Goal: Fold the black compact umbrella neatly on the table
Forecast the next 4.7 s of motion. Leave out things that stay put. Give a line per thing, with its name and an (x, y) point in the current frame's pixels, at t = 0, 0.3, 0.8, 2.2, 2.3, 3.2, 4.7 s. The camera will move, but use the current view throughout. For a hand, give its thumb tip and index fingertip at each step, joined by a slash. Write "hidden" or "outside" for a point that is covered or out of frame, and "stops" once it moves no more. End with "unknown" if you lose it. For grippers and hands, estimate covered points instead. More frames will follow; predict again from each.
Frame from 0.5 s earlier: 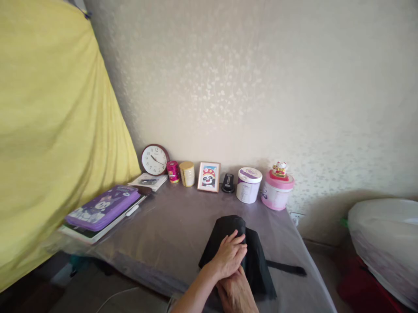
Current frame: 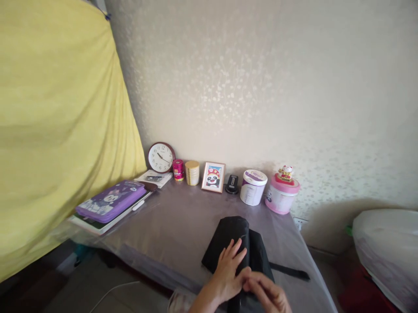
left hand: (249, 271)/(249, 250) (242, 295)/(243, 257) (233, 298)/(239, 256) (231, 295)/(234, 252) (230, 294)/(233, 252) (229, 294)/(233, 252) (243, 261)/(251, 255)
right hand: (249, 283)/(242, 280) (267, 267)/(261, 261) (261, 265)/(253, 258) (266, 256)/(263, 260) (264, 253)/(264, 262) (263, 241)/(260, 242) (217, 279)/(213, 268)

